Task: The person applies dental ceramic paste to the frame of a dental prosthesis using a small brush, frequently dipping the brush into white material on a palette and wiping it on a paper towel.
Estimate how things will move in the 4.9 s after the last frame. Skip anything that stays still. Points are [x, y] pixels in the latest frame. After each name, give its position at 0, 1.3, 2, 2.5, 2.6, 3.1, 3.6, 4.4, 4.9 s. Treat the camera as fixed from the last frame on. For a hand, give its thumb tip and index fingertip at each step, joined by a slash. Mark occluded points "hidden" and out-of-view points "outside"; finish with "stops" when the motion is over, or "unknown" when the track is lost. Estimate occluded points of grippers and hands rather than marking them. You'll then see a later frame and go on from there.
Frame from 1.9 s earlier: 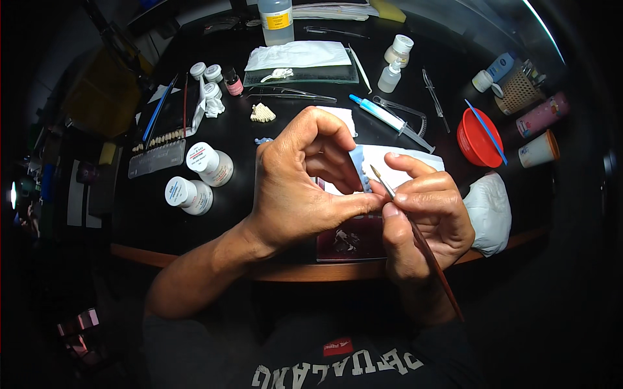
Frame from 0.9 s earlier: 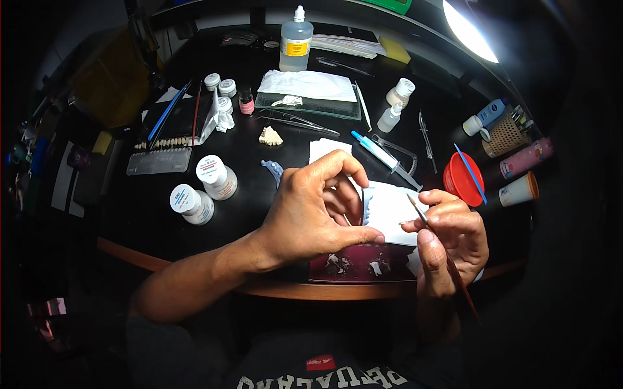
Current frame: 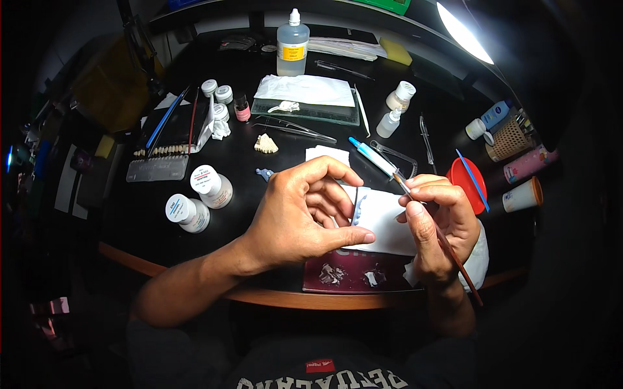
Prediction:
blue dental model with white ceramic teeth: [359, 206] [340, 197] [360, 205] [355, 183] [357, 188] [358, 192] [361, 194] [362, 199] [363, 201]
small brush with reddish-brown handle: [439, 235] [427, 256] [438, 260] [421, 308] [417, 319] [412, 323] stops
left hand: [367, 242]/[356, 188] [353, 229]/[341, 177] [370, 247]/[364, 185] [357, 218]/[357, 163] [359, 223]/[361, 167] [358, 227]/[363, 169] [361, 232]/[366, 173] [363, 235]/[370, 179] [362, 239]/[368, 181]
right hand: [411, 208]/[415, 193] [391, 227]/[396, 215] [410, 241]/[414, 229] [403, 293]/[408, 289] [397, 302]/[402, 298] [392, 302]/[398, 301] stops

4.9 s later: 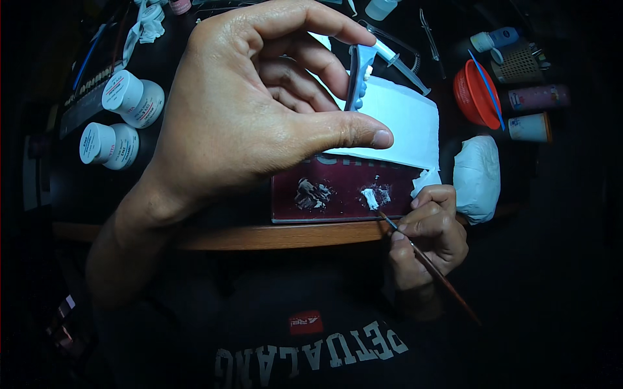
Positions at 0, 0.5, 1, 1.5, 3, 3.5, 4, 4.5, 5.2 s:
blue dental model with white ceramic teeth: [360, 77] [365, 92] [376, 108] [380, 118] [378, 122] [378, 122] [373, 119] [355, 106] [364, 98]
small brush with reddish-brown handle: [428, 265] [442, 255] [478, 187] [454, 204] [442, 204] [444, 204] [468, 198] [517, 126] [516, 203]
left hand: [361, 137]/[368, 49] [371, 148]/[379, 65] [372, 159]/[375, 82] [377, 171]/[388, 98] [379, 173]/[388, 101] [376, 174]/[386, 100] [371, 171]/[380, 97] [363, 156]/[366, 87] [370, 145]/[369, 77]
right hand: [396, 234]/[408, 233] [415, 229]/[425, 225] [438, 161]/[450, 131] [418, 176]/[435, 153] [403, 193]/[423, 167] [418, 173]/[429, 162] [433, 163]/[458, 151] [493, 110]/[495, 112] [489, 182]/[509, 179]

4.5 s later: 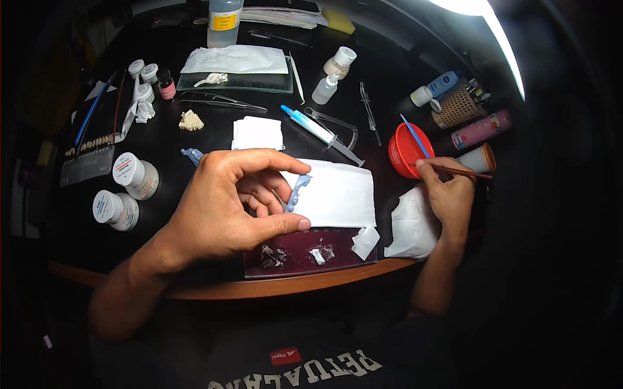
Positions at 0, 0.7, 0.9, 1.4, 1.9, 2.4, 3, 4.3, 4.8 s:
blue dental model with white ceramic teeth: [297, 193] [302, 187] [301, 181] [308, 194] [309, 197] [310, 198] [310, 201] [299, 182] [306, 190]
small brush with reddish-brown handle: [451, 170] [436, 242] [354, 277] [383, 246] [372, 255] [368, 255] [367, 259] [373, 296] [385, 285]
left hand: [304, 229]/[305, 176] [308, 221]/[306, 168] [309, 216]/[307, 164] [308, 230]/[316, 174] [308, 233]/[314, 177] [311, 235]/[317, 180] [311, 238]/[316, 180] [300, 219]/[308, 165] [305, 226]/[312, 172]
right hand: [427, 162]/[430, 164] [411, 231]/[424, 226] [330, 248]/[328, 249] [350, 230]/[356, 212] [342, 236]/[346, 222] [339, 237]/[344, 224] [336, 240]/[343, 227] [346, 282]/[351, 276] [359, 276]/[366, 267]

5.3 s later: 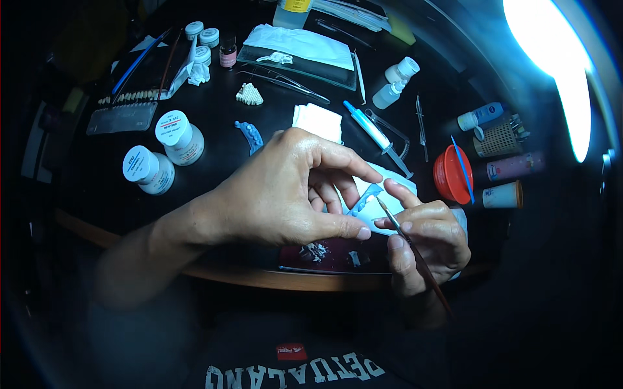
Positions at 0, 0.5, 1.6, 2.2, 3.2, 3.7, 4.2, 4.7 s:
small brush with reddish-brown handle: [417, 255] [408, 266] stops
right hand: [396, 239]/[408, 224] [387, 245]/[399, 233] [382, 246]/[393, 238] [377, 249]/[389, 241] [380, 246]/[393, 239] [380, 246]/[392, 240] [379, 247]/[390, 242] [382, 243]/[393, 238]

